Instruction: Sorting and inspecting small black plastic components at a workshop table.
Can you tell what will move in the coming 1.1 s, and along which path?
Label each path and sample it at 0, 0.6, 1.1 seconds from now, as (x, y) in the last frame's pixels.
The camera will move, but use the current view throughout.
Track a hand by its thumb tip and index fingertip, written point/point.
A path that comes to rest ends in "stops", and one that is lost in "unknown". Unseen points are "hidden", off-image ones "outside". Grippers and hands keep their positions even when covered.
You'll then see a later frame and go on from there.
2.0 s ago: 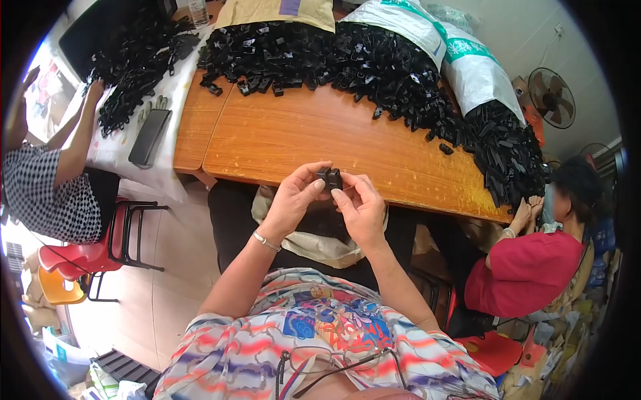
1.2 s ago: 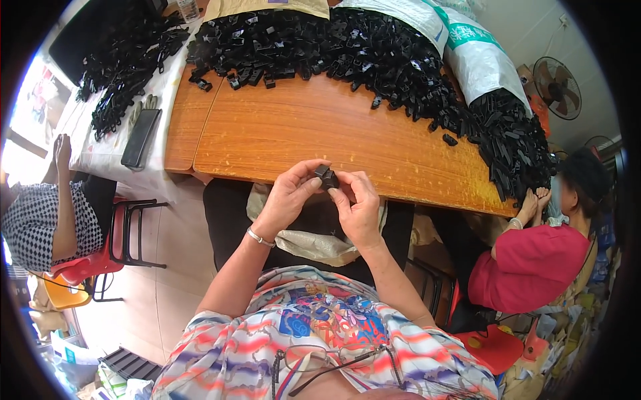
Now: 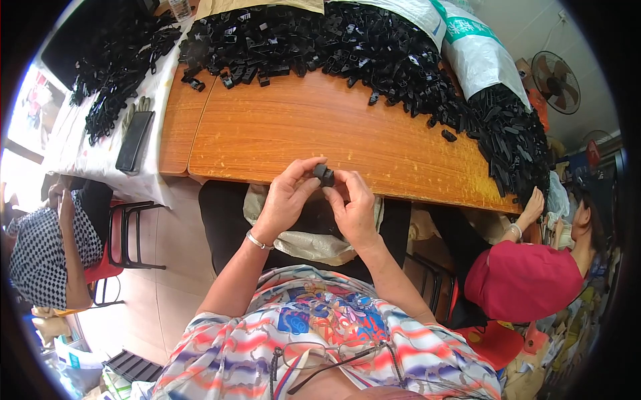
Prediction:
black plastic buckle frame: (319, 172) (314, 191) (325, 199)
left hand: (318, 182)/(323, 160) (318, 196)/(319, 183) (326, 206)/(324, 194)
right hand: (329, 188)/(334, 174) (324, 197)/(329, 187) (587, 117)/(577, 98)

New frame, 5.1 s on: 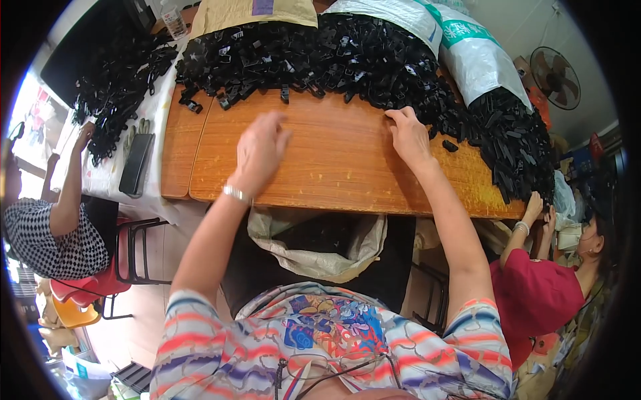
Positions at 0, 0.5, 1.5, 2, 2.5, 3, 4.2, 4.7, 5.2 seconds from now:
black plastic buckle frame: (284, 95) (291, 96) (304, 152) (308, 151) (308, 160) (319, 209) hidden hidden hidden
black plastic buckle insert: hidden (343, 148) (338, 141) (317, 146) hidden hidden hidden hidden hidden
black plastic buckle insert: hidden hidden hidden hidden hidden hidden (344, 137) (334, 139) (319, 146)
left hand: (291, 132)/(283, 123) (294, 106)/(285, 100) (299, 150)/(301, 139) (305, 155)/(305, 140) (312, 162)/(310, 143) (308, 188)/(307, 172) (296, 143)/(293, 128) (295, 146)/(293, 132) (310, 156)/(309, 140)
right hand: (393, 126)/(388, 114) (346, 149)/(344, 145) (343, 136)/(334, 134) (316, 157)/(321, 145) (316, 169)/(320, 157) (317, 218)/(323, 201) (346, 145)/(349, 133) (334, 149)/(340, 140) (323, 149)/(320, 138)

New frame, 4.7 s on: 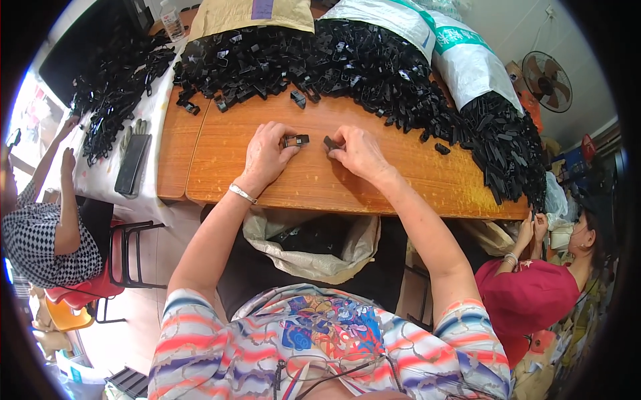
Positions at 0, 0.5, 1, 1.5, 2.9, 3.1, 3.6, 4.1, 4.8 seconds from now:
black plastic buckle frame: (296, 140) (303, 149) (311, 167) hidden hidden hidden hidden hidden hidden
black plastic buckle insert: (332, 143) (318, 148) hidden hidden hidden hidden hidden hidden hidden
black plastic buckle frame: (298, 99) (298, 99) (298, 99) (298, 99) (310, 136) (318, 143) (324, 156) (320, 210) hidden
black plastic buckle insert: hidden hidden hidden hidden (351, 144) (331, 144) hidden hidden hidden
left hand: (293, 149)/(291, 135) (308, 158)/(308, 143) (313, 168)/(314, 159) (305, 189)/(305, 177) (305, 143)/(303, 132) (315, 150)/(313, 137) (318, 160)/(318, 148) (309, 200)/(315, 189) (309, 102)/(310, 97)
right hand: (332, 153)/(337, 144) (321, 152)/(319, 141) (317, 175)/(321, 159) (336, 207)/(339, 191) (354, 151)/(357, 141) (331, 152)/(332, 139) (334, 161)/(330, 148) (317, 219)/(318, 208) (361, 109)/(367, 105)

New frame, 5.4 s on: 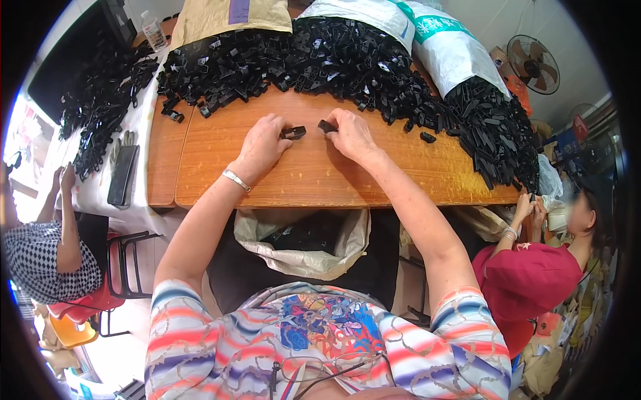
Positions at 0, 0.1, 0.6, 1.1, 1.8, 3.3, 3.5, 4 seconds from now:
black plastic buckle frame: (293, 132) (293, 133) (286, 134) (289, 135) (308, 177) hidden hidden hidden
black plastic buckle insert: (327, 126) (320, 126) (296, 133) hidden hidden hidden hidden hidden
black plastic buckle insert: hidden hidden hidden hidden hidden (317, 138) (324, 137) (298, 136)
left hand: (287, 139)/(287, 126) (286, 140)/(287, 128) (290, 143)/(287, 129) (288, 145)/(285, 130) (301, 178)/(303, 168) (284, 144)/(279, 133) (285, 151)/(282, 141) (281, 148)/(278, 136)
right hand: (327, 134)/(327, 123) (323, 131)/(320, 120) (301, 137)/(294, 128) (302, 136)/(295, 128) (307, 188)/(306, 177) (317, 130)/(320, 130) (325, 138)/(328, 132) (303, 140)/(302, 131)

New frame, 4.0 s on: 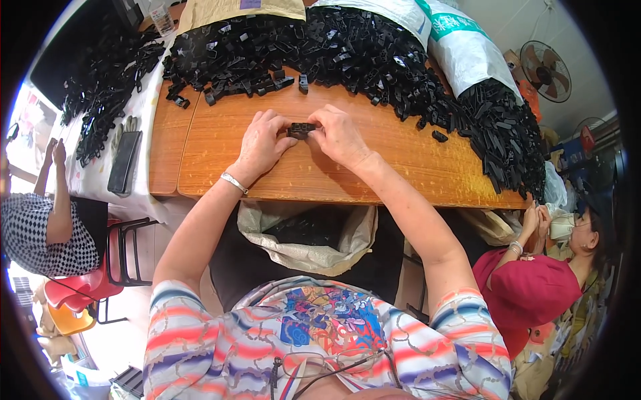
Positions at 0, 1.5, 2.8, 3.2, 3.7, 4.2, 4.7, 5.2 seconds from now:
black plastic buckle frame: hidden hidden (290, 122) (289, 124) (305, 134) (305, 133) (305, 135) (309, 139)
black plastic buckle insert: hidden hidden (320, 117) (323, 120) (333, 127) (315, 128) hidden hidden
left hand: (289, 138)/(287, 126) (299, 138)/(290, 136) (293, 137)/(280, 124) (292, 137)/(284, 121) (297, 132)/(307, 119) (300, 142)/(298, 128) (299, 143)/(296, 131) (304, 130)/(295, 131)
right hand: (313, 131)/(313, 122) (306, 148)/(310, 136) (332, 123)/(324, 114) (324, 128)/(326, 116) (336, 132)/(339, 123) (321, 134)/(320, 124) (317, 139)/(315, 132) (316, 142)/(318, 131)

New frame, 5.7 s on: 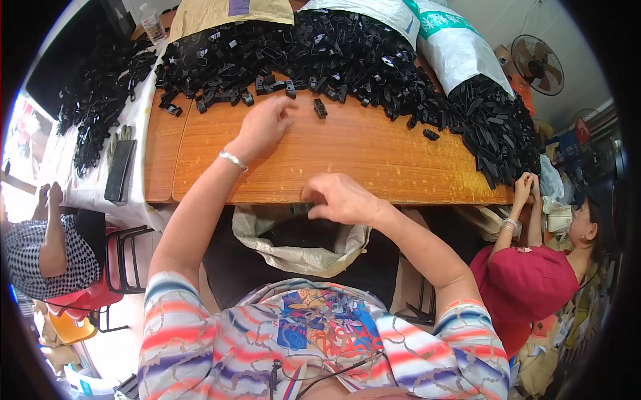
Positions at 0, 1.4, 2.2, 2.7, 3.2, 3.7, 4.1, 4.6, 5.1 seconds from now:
black plastic buckle frame: (290, 89) (294, 125) (299, 154) hidden hidden hidden hidden hidden hidden
black plastic buckle insert: (319, 108) (304, 121) hidden hidden hidden hidden hidden hidden hidden
black plastic buckle frame: hidden (267, 91) (267, 91) (268, 91) (283, 115) (283, 119) (289, 121) (297, 159) hidden
black plastic buckle insert: hidden hidden hidden hidden (306, 103) (293, 115) hidden hidden hidden
left hand: (289, 119)/(292, 109) (286, 133)/(281, 122) (292, 127)/(283, 125) (273, 97)/(263, 95) (277, 113)/(279, 107) (283, 128)/(280, 113) (286, 126)/(283, 119) (277, 125)/(276, 120) (244, 98)/(248, 89)
right hand: (311, 209)/(311, 194) (305, 125)/(307, 114) (307, 160)/(312, 147) (306, 106)/(305, 102) (308, 107)/(313, 99) (295, 119)/(294, 110) (297, 126)/(294, 116) (304, 166)/(305, 154) (317, 138)/(313, 130)

